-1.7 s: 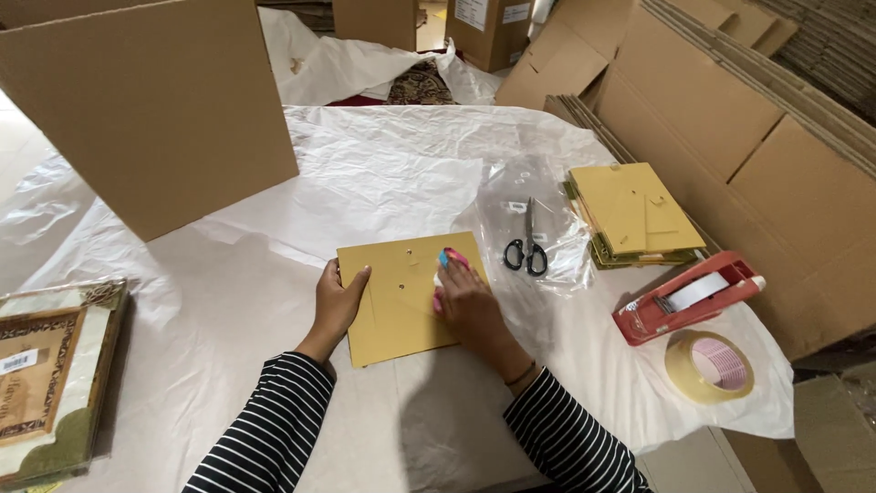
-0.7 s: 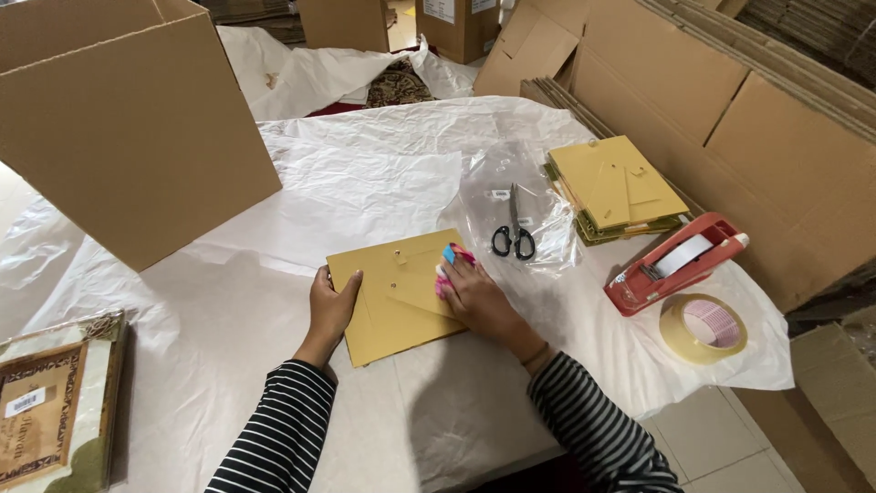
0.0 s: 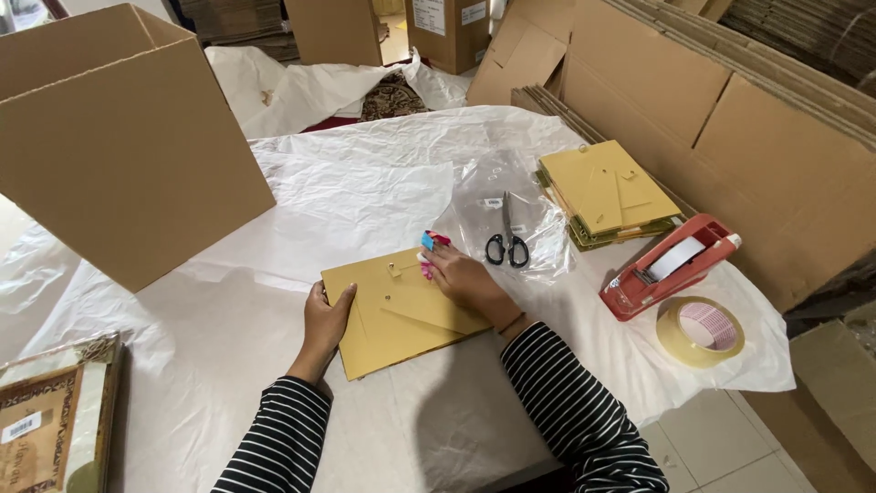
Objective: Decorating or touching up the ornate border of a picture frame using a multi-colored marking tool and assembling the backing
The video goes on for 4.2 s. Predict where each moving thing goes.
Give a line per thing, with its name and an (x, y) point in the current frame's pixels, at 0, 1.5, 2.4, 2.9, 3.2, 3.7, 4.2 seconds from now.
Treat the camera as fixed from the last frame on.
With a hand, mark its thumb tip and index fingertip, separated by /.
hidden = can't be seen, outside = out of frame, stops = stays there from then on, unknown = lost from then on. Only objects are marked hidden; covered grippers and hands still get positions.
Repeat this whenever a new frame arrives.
small multicolored cloth: (431, 251) (446, 274) (410, 259) (454, 249) (474, 255) (466, 301) (434, 315)
right hand: (432, 269)/(421, 250) (439, 284)/(440, 280) (404, 282)/(395, 271) (454, 258)/(446, 256) (468, 261)/(463, 248) (463, 323)/(460, 315) (424, 332)/(430, 318)

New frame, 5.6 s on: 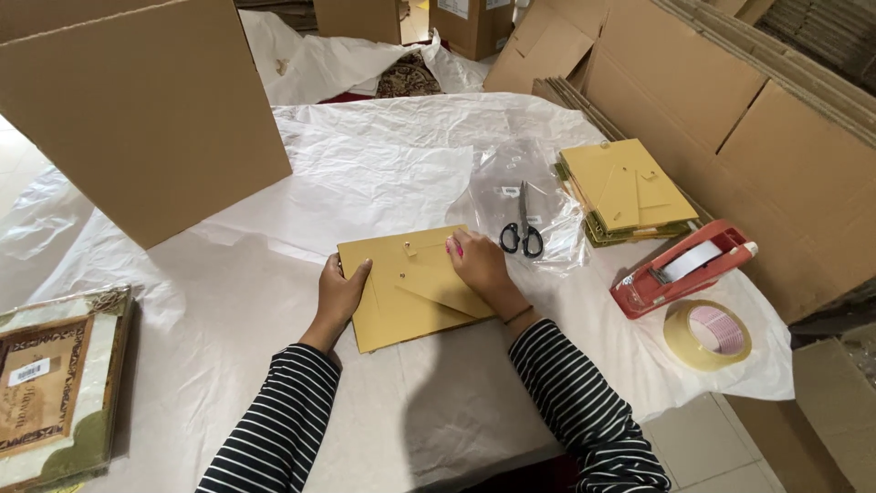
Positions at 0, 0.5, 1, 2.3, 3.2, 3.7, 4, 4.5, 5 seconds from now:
small multicolored cloth: (456, 248) (416, 246) (372, 277) (400, 272) (401, 286) (401, 286) (416, 275) (415, 270) (411, 288)
right hand: (447, 244)/(456, 250) (405, 250)/(414, 245) (367, 304)/(362, 294) (395, 286)/(403, 280) (390, 295)/(403, 293) (393, 292)/(401, 290) (402, 273)/(409, 271) (406, 270)/(412, 267) (400, 287)/(404, 280)

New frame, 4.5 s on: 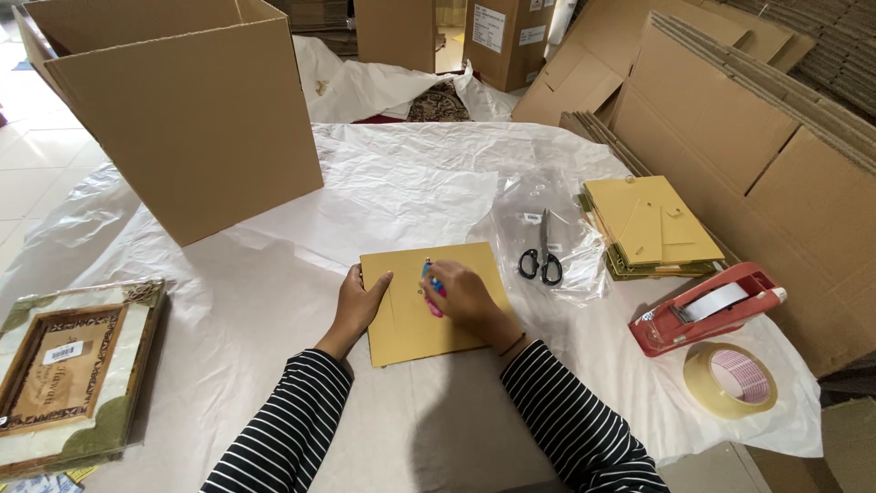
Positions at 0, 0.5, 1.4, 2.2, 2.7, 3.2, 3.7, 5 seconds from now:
small multicolored cloth: (433, 288) (427, 305) (427, 300) (447, 283) (458, 279) (476, 278) (494, 295) (484, 282)
right hand: (424, 287)/(429, 284) (416, 303)/(421, 296) (414, 296)/(420, 297) (442, 270)/(439, 259) (452, 264)/(449, 257) (486, 275)/(461, 263) (507, 288)/(477, 280) (496, 282)/(475, 288)

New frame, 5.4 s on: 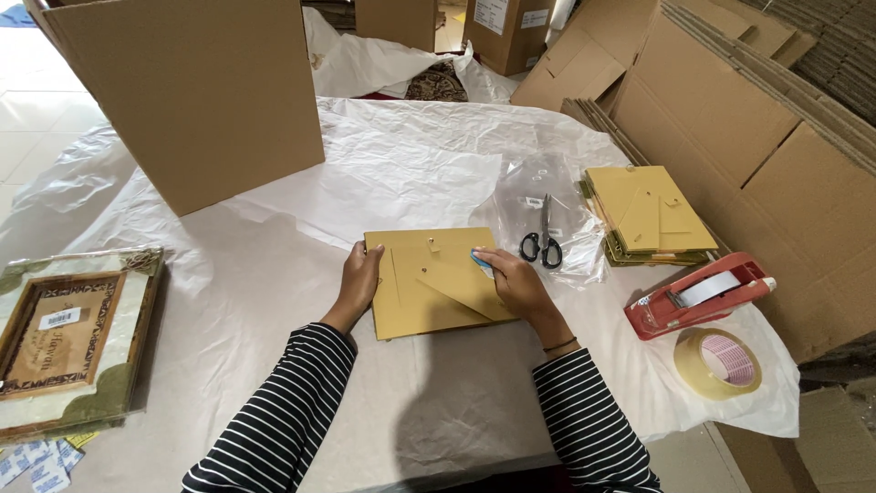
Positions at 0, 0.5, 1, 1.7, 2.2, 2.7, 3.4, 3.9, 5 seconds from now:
small multicolored cloth: (482, 262) (460, 276) (464, 264) (401, 265) (399, 256) (404, 290) (387, 297) (394, 299) (392, 285)
left hand: (382, 244)/(382, 247) (381, 239)/(383, 246) (381, 239)/(384, 249) (370, 236)/(380, 251) (370, 237)/(379, 254) (366, 234)/(380, 254) (366, 228)/(388, 234) (373, 275)/(388, 235) (385, 274)/(391, 235)
right hand: (494, 263)/(471, 256) (440, 300)/(426, 274) (455, 290)/(450, 260) (388, 311)/(385, 268) (386, 304)/(383, 263) (394, 346)/(388, 299) (376, 337)/(368, 296) (387, 328)/(380, 292) (366, 339)/(368, 288)

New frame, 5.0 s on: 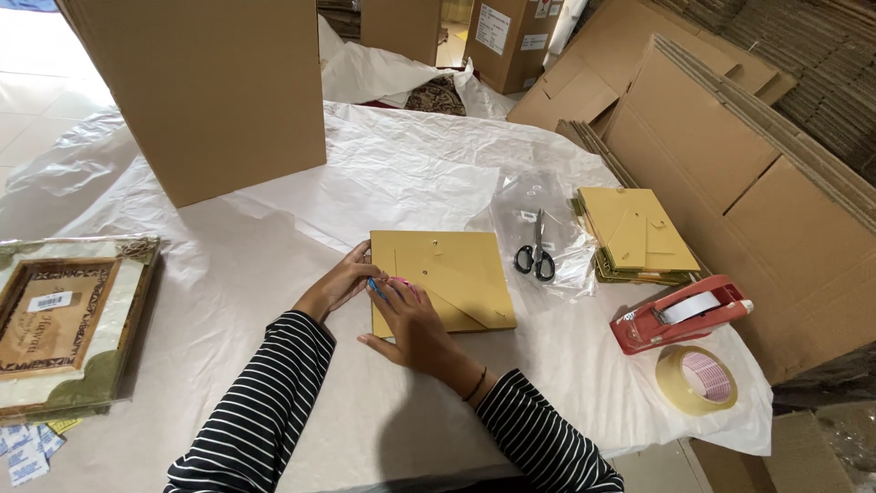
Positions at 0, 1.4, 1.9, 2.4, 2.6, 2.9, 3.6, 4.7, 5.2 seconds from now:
small picture frame with ornate green border and yellow back: (439, 282) (436, 287) (436, 288) (439, 283) (445, 278) (512, 220) (423, 265) (417, 280) (414, 280)
small multicolored cloth: (390, 288) (482, 281) (468, 284) (502, 291) (514, 286) (554, 284) (463, 321) (415, 299) (395, 239)
left hand: (383, 277)/(391, 239) (398, 281)/(391, 245) (400, 281)/(388, 248) (403, 277)/(390, 236) (403, 272)/(391, 227) (390, 255)/(375, 222) (385, 252)/(404, 236) (388, 259)/(386, 245) (386, 259)/(386, 244)
right hand: (361, 340)/(367, 289) (474, 279)/(478, 280) (459, 280)/(463, 278) (486, 260)/(499, 266) (505, 249)/(511, 270) (574, 256)/(580, 262) (461, 304)/(467, 305) (415, 311)/(404, 296) (401, 245)/(393, 240)

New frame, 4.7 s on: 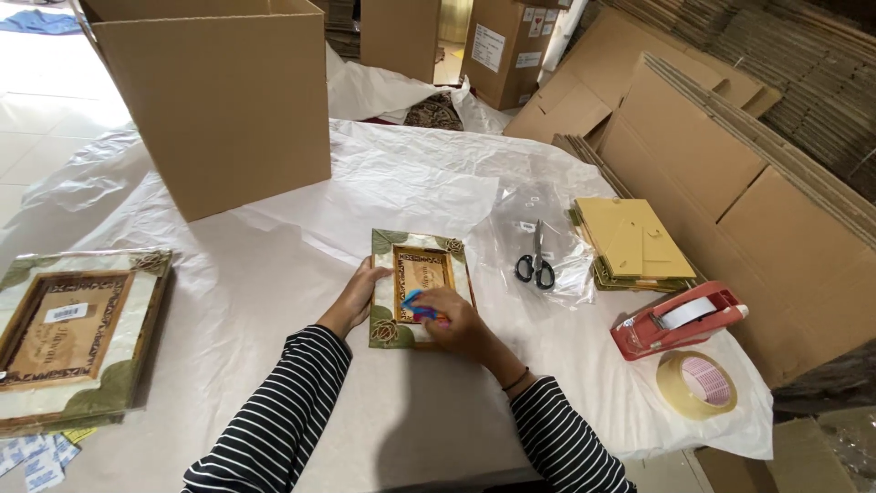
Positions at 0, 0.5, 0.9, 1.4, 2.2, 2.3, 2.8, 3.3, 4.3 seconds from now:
small multicolored cloth: (422, 307) (401, 249) (415, 288) (425, 264) (402, 300) (391, 311) (384, 255) (380, 243) (407, 342)
left hand: (394, 269)/(391, 255) (392, 268)/(392, 255) (387, 270)/(386, 257) (390, 271)/(389, 258) (378, 263)/(383, 258) (376, 258)/(385, 261) (381, 244)/(389, 250) (377, 254)/(385, 253) (390, 270)/(391, 261)
right hand: (422, 319)/(412, 305) (407, 255)/(399, 251) (411, 287)/(403, 285) (432, 266)/(424, 267) (393, 297)/(383, 296) (382, 309)/(367, 308) (390, 260)/(379, 256) (382, 262)/(373, 243) (399, 338)/(387, 345)

